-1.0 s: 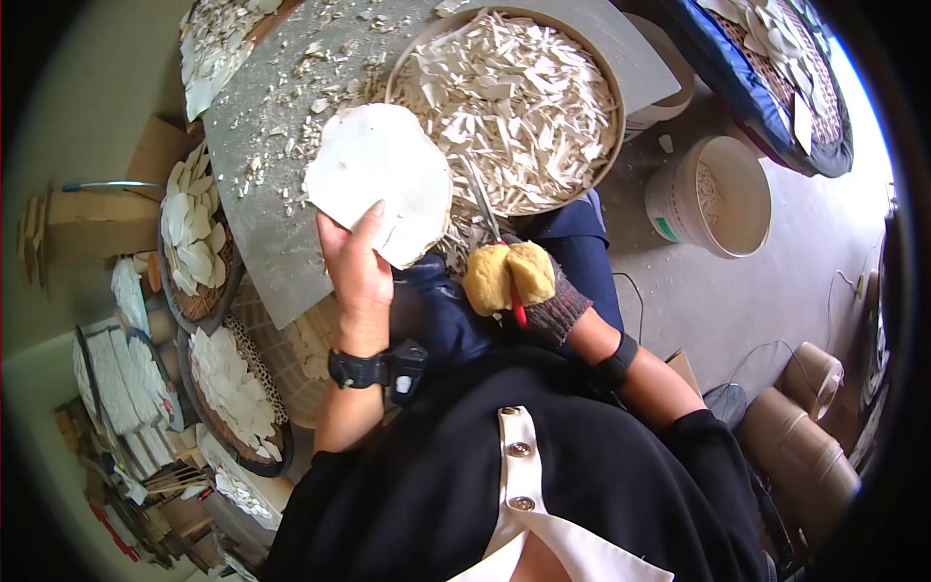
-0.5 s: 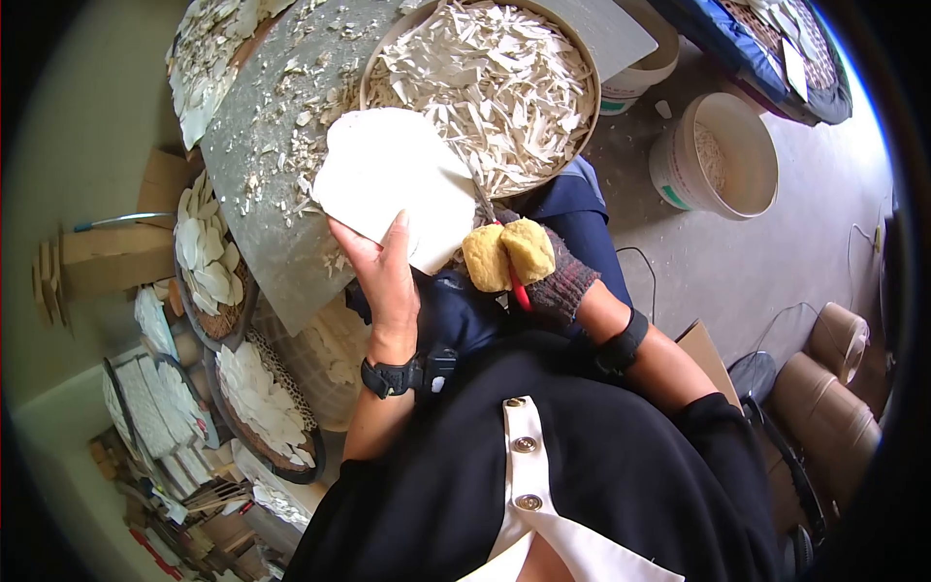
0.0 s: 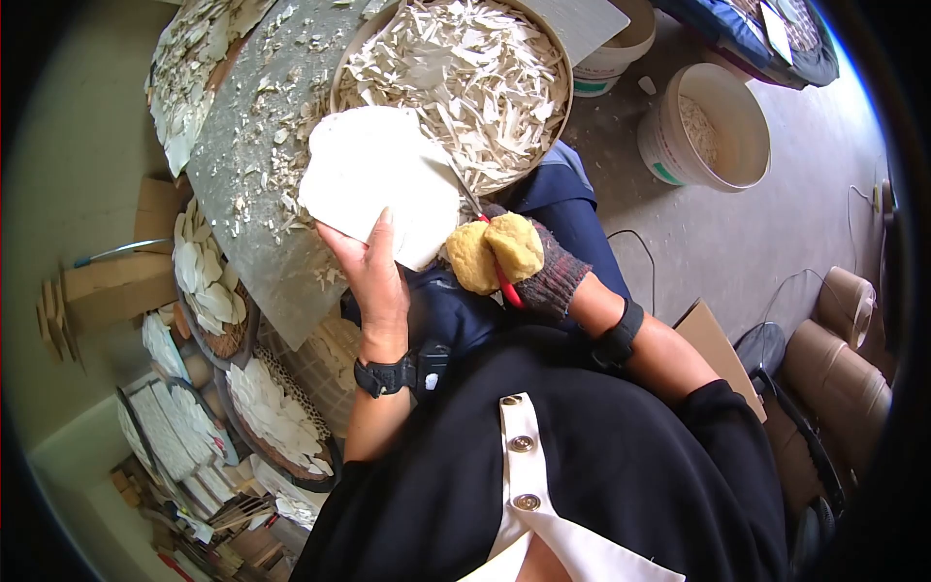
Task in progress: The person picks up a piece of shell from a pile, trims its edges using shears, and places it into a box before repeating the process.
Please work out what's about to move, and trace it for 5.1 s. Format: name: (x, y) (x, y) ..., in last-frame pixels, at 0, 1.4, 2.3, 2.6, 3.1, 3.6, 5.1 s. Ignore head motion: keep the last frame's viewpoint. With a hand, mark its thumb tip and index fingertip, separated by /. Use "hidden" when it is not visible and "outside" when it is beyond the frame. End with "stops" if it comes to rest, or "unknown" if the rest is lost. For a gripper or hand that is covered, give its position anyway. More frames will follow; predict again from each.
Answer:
large flat white shell piece: (380, 183) (386, 180) (367, 199) (367, 209) (367, 222) (367, 224) (350, 218)
red shears with yellow padded handles: (484, 227) (481, 212) (464, 207) (465, 208) (458, 213) (463, 217) (446, 224)
left hand: (387, 214)/(334, 190) (396, 210)/(343, 175) (361, 222)/(311, 182) (355, 231)/(314, 178) (346, 239)/(320, 173) (345, 241)/(330, 166) (330, 246)/(284, 224)
right hand: (478, 263)/(467, 246) (469, 251)/(465, 229) (461, 253)/(450, 236) (460, 255)/(450, 237) (453, 262)/(444, 243) (464, 231)/(446, 245) (438, 256)/(430, 252)

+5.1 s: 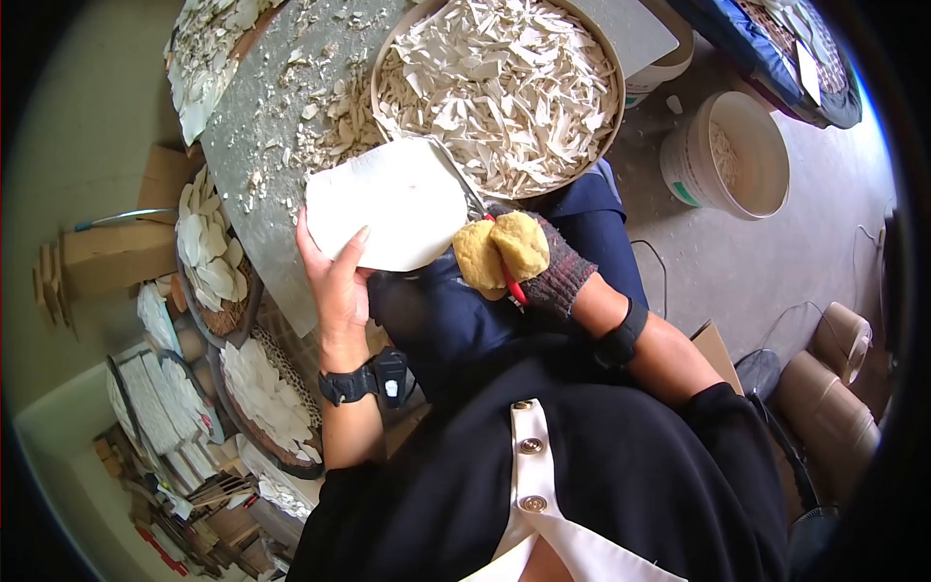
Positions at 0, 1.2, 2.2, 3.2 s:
large flat white shell piece: (387, 205) (373, 210) (397, 229) (384, 216)
left hand: (365, 233)/(313, 204) (370, 238)/(319, 207) (368, 263)/(335, 216) (349, 238)/(318, 196)
right hand: (479, 255)/(468, 250) (476, 280)/(463, 261) (492, 231)/(470, 235) (487, 261)/(476, 252)

